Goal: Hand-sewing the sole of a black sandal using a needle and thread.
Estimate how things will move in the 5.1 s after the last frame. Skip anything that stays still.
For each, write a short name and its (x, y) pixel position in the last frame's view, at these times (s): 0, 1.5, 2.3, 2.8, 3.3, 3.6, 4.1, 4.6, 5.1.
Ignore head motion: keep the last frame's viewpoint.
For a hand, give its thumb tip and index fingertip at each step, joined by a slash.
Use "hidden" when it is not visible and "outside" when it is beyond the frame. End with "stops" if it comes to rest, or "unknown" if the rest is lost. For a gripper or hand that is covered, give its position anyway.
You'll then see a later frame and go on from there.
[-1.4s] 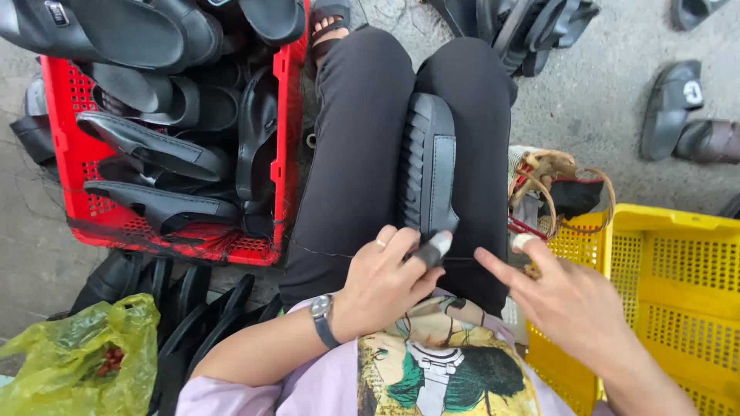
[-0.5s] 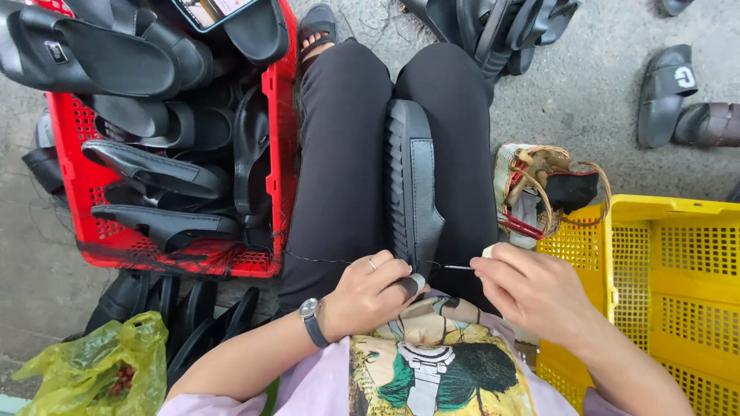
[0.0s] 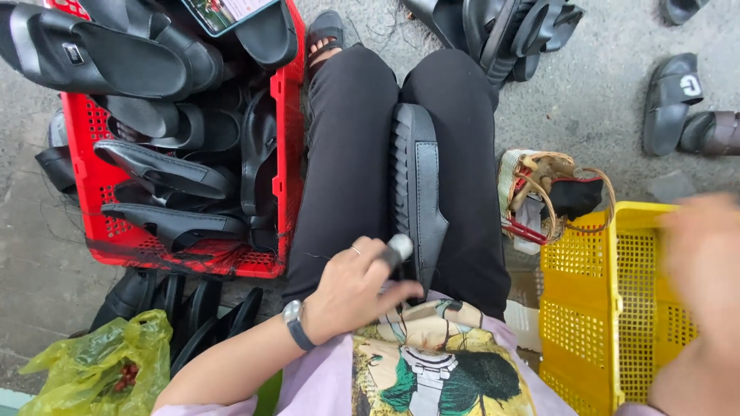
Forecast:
black slide sandal with ridged sole: (417, 196) (415, 193) (417, 201) (432, 202) (447, 204) (447, 204) (447, 204) (428, 213) (425, 204)
sewing awl needle with wooden handle: hidden (436, 256) (460, 275) (400, 223) (446, 304) (479, 284) (468, 281) (470, 268) (460, 268)
black sewing thread: (318, 257) hidden (328, 253) hidden hidden hidden (394, 210) (372, 231) (325, 212)
left hand: (421, 291)/(388, 267) (420, 283)/(384, 278) (419, 285)/(414, 293) unknown
right hand: (651, 252)/(635, 225) (440, 270)/(438, 252) (480, 289)/(460, 275) (432, 243)/(409, 238) (463, 303)/(443, 296) (470, 290)/(470, 256) (455, 277)/(443, 272) (480, 270)/(445, 260) (475, 275)/(442, 256)

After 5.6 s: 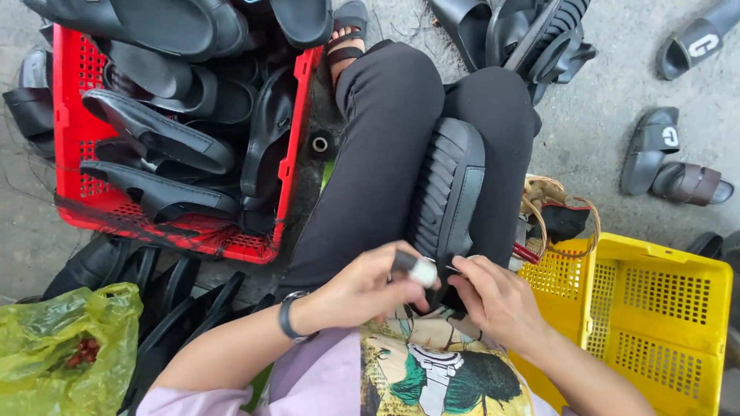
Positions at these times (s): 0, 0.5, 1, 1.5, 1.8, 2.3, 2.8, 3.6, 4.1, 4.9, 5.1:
black slide sandal with ridged sole: (446, 208) (454, 203) (449, 213) (475, 203) (467, 209) (457, 210) (453, 212) (451, 212) (478, 210) (455, 215) (453, 215)
sewing awl needle with wooden handle: (456, 270) (478, 297) (481, 290) (483, 283) (483, 266) (456, 258) (466, 265) (487, 282) (502, 295) (472, 260) (457, 253)
black sewing thread: (387, 277) (342, 245) (329, 243) (435, 217) (412, 239) (344, 202) (346, 251) (340, 240) (344, 226) (352, 201) (352, 201)
left hand: (422, 284)/(429, 277) (449, 277)/(440, 287) (437, 294)/(396, 273) (458, 160)/(467, 188) (379, 169)/(375, 150) (446, 266)/(415, 241) (431, 268)/(421, 252) (442, 296)/(407, 274) (450, 189)/(457, 213) (440, 265)/(434, 214) (439, 266)/(426, 221)
right hand: (455, 280)/(457, 261) (507, 302)/(484, 284) (593, 281)/(574, 276) (475, 282)/(459, 271) (489, 273)/(462, 254) (460, 269)/(451, 251) (466, 277)/(457, 257) unknown

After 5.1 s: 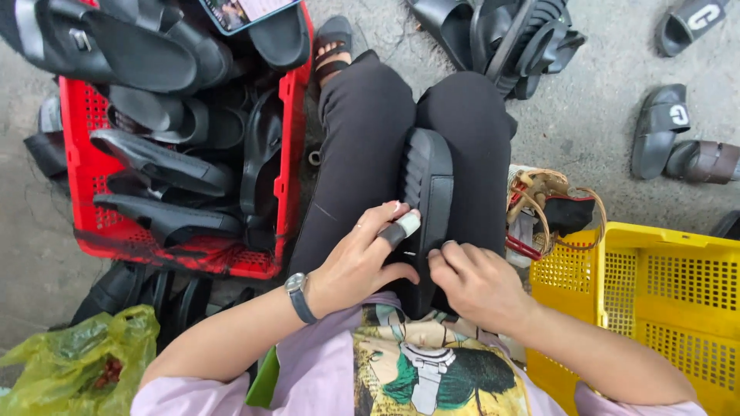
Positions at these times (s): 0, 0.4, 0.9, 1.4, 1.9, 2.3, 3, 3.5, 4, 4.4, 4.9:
black slide sandal with ridged sole: (427, 220) (427, 220) (433, 217) (424, 219) (435, 209) (429, 217) (424, 208) (408, 221) (407, 219) (416, 217) (424, 217)
sewing awl needle with wooden handle: (439, 257) (445, 261) (472, 292) (564, 229) (475, 276) (472, 255) (463, 256) (435, 248) (458, 258) (460, 262) (451, 257)
black sewing thread: (327, 216) (307, 247) (326, 248) (327, 247) (362, 241) (392, 235) (325, 190) (309, 217) (294, 243) (324, 245) (328, 245)
left hand: (420, 271)/(401, 228) (403, 274)/(407, 266) (434, 266)/(423, 282) (426, 293)/(383, 265) (409, 163)/(431, 178) (359, 193)/(358, 157) (421, 263)/(403, 217) (412, 276)/(381, 259) (407, 263)/(397, 249) (420, 274)/(404, 287) (434, 281)/(398, 288)
right hand: (450, 266)/(436, 257) (439, 278)/(443, 256) (502, 301)/(475, 280) (575, 251)/(590, 250) (463, 275)/(450, 265) (479, 258)/(446, 241) (472, 256)/(439, 241) (441, 266)/(432, 246) (463, 267)/(438, 244) (472, 277)/(460, 264) (464, 267)/(459, 261)

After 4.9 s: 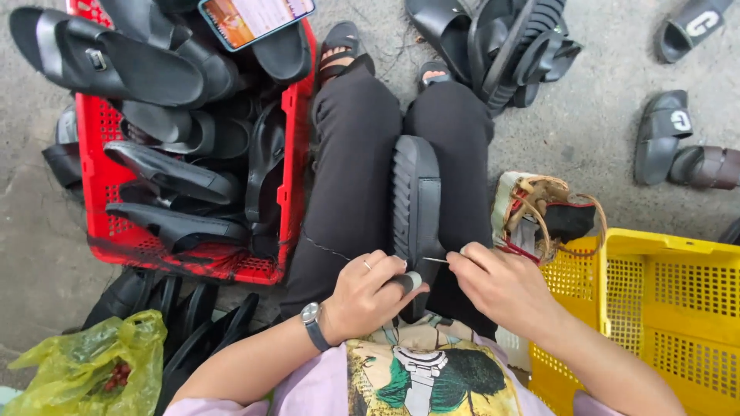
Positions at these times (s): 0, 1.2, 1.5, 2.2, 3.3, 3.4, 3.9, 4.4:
black slide sandal with ridged sole: (416, 222) (416, 205) (416, 207) (414, 203) (415, 208) (418, 196) (414, 198) (412, 197)
sewing awl needle with wooden handle: (446, 261) (441, 245) (457, 237) (432, 236) (447, 255) (472, 280) (458, 232) (451, 236)
black sewing thread: (327, 248) (374, 190) (320, 195) (299, 222) (318, 226) (329, 225) (387, 219) (326, 193)
left hand: (428, 284)/(393, 291) (333, 109)/(337, 151) (407, 251)/(396, 190) (386, 253)/(401, 247) (402, 247)/(392, 255) (395, 218)/(413, 230) (341, 146)/(335, 125) (413, 250)/(406, 183)
right hand: (458, 271)/(454, 265) (443, 262)/(436, 231) (460, 242)/(430, 226) (432, 249)/(427, 228) (450, 276)/(445, 230) (455, 272)/(443, 257) (462, 240)/(434, 220) (451, 239)/(428, 222)

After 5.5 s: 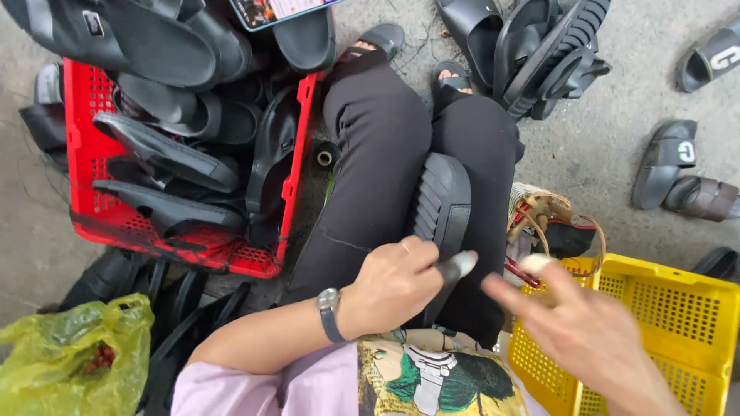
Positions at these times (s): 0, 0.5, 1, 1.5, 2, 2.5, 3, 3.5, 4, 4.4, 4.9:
black slide sandal with ridged sole: (441, 226) (449, 235) (454, 233) (453, 240) (460, 242) (455, 240) (449, 240) (442, 241) stops
sewing awl needle with wooden handle: (518, 284) (513, 263) (490, 269) (496, 285) (503, 304) (470, 277) (467, 277) (479, 274) (491, 272) (617, 236) (507, 252)
black sewing thread: (341, 242) (349, 243) (363, 241) (355, 241) (365, 249) (356, 245) (352, 242) (485, 272) (433, 218) (493, 260) (355, 207)
left hand: (442, 268)/(448, 264) (445, 288)/(411, 295) (468, 269)/(442, 287) (445, 291)/(406, 291) (449, 292)/(444, 289) (450, 288)/(419, 306) (450, 291)/(418, 301) (428, 280)/(391, 272) (451, 149)/(454, 193) (368, 154)/(362, 137) (446, 271)/(438, 214)
right hand: (525, 302)/(496, 275) (524, 288)/(516, 271) (503, 278)/(504, 271) (611, 283)/(633, 275) (527, 305)/(516, 301) (485, 283)/(480, 275) (484, 289)/(477, 275) (611, 297)/(585, 250) (475, 267)/(464, 267) (586, 230)/(606, 206) (523, 253)/(500, 228)

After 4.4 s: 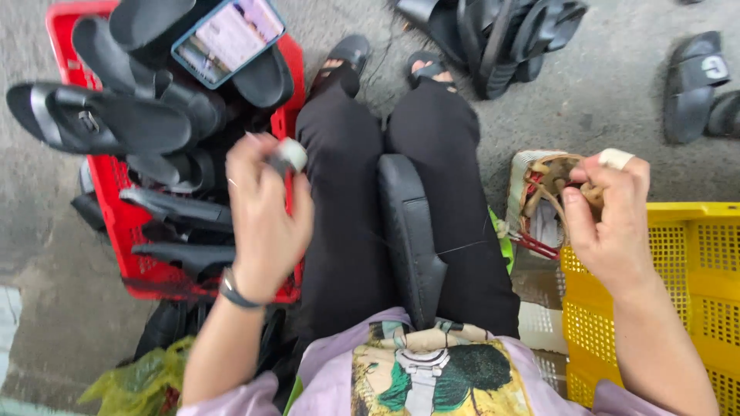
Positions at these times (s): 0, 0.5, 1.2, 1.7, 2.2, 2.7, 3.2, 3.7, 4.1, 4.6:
sewing awl needle with wooden handle: (590, 194) (516, 229) (456, 251) (452, 252) (430, 245) (446, 248) (427, 248) (452, 269) (457, 266) (465, 263)
black sewing thread: (460, 247) (315, 226) (315, 226) (315, 226) (285, 256) (301, 255) (303, 263) (332, 255) (320, 256) (319, 240)
left hand: (305, 178)/(294, 165) (420, 268)/(387, 217) (425, 278)/(389, 214) (420, 276)/(392, 217) (397, 276)/(365, 271) (410, 272)/(377, 254) (389, 257)/(380, 251) (409, 264)/(399, 281) (421, 286)/(378, 273) (365, 172)/(388, 183)
right hand: (556, 194)/(570, 166) (532, 226)/(503, 206) (463, 257)/(426, 241) (464, 258)/(428, 242) (435, 260)/(428, 242) (456, 249)/(416, 245) (433, 257)/(421, 240) (476, 272)/(455, 265) (563, 252)/(588, 229) (449, 259)/(434, 254)

